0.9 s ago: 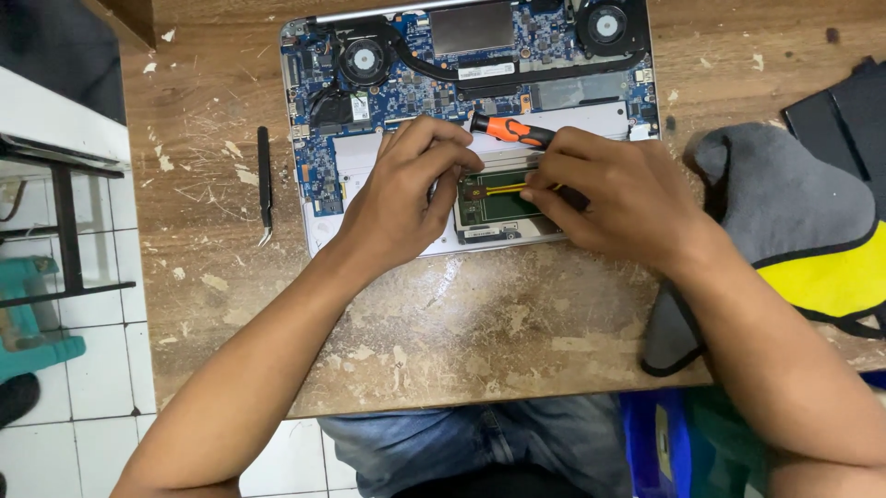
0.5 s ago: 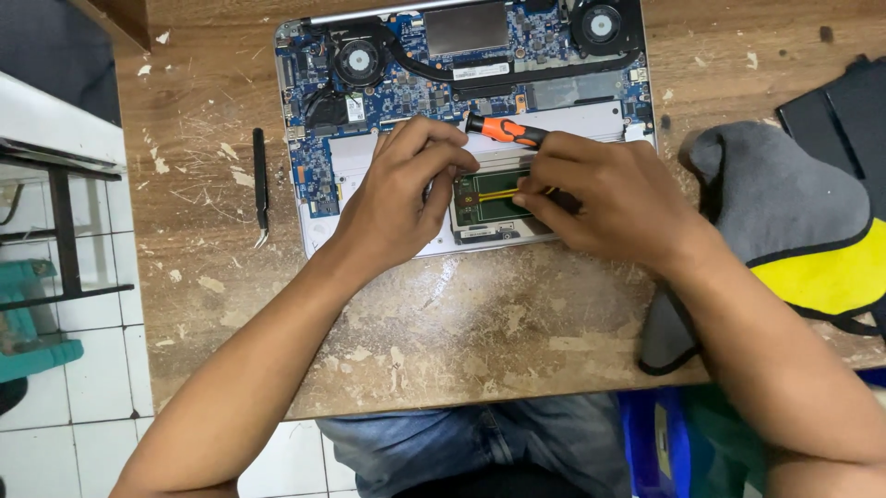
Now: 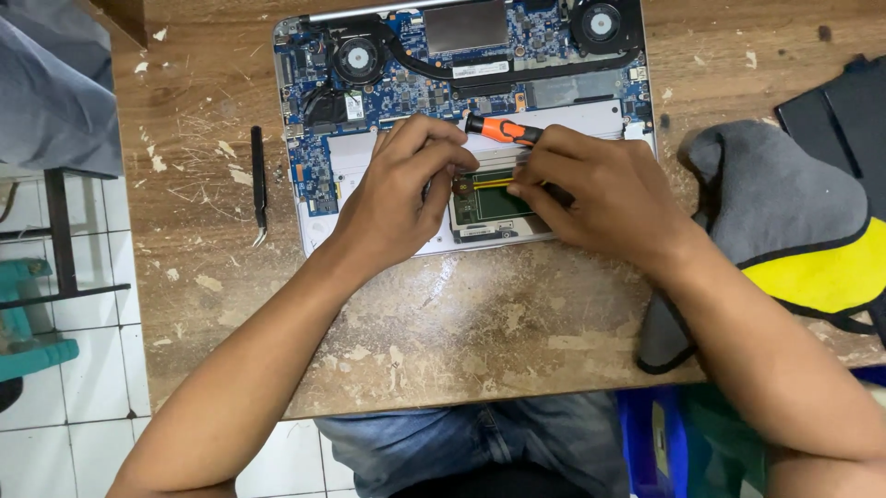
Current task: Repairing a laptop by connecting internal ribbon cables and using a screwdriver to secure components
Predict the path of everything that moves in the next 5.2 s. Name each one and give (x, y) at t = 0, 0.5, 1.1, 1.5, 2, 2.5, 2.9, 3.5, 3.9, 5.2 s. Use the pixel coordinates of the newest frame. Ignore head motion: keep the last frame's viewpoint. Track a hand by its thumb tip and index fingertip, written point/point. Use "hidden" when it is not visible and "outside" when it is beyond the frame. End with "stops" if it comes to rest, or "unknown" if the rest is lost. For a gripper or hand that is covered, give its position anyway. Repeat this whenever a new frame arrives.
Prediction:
yellow ribbon cable: (498, 181) (498, 184) (506, 167) (509, 167) (503, 171) (496, 184) (499, 196) (499, 192) (501, 197) (512, 187)
orange and black screwdriver: (533, 136) (533, 136) (533, 136) (544, 103) stops
left hand: (446, 169)/(473, 165) (447, 168)/(474, 164) (449, 166)/(475, 161) (458, 167)/(472, 157) (445, 167)/(463, 156) (445, 164)/(462, 156) (438, 158)/(460, 158) (437, 159)/(457, 164) (434, 160)/(458, 166) (438, 161)/(459, 185)
right hand: (518, 182)/(524, 180) (516, 184)/(525, 179) (527, 167)/(542, 163) (532, 167)/(542, 158) (525, 172)/(538, 162) (511, 182)/(522, 180) (517, 197)/(536, 200) (515, 191)/(532, 193) (516, 200)/(535, 198) (524, 192)/(538, 177)

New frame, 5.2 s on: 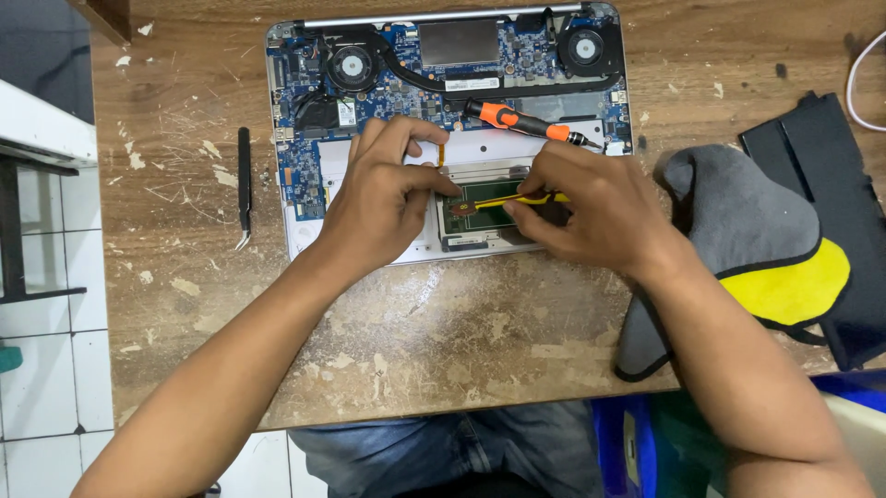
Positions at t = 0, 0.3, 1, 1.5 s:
yellow ribbon cable: (501, 201) (502, 199) (502, 199) (503, 177)
left hand: (429, 172)/(450, 197) (430, 173)/(450, 197) (425, 176)/(448, 190) (423, 167)/(448, 179)
right hand: (513, 205)/(527, 192) (516, 203)/(527, 190) (514, 202)/(527, 188) (515, 184)/(531, 174)

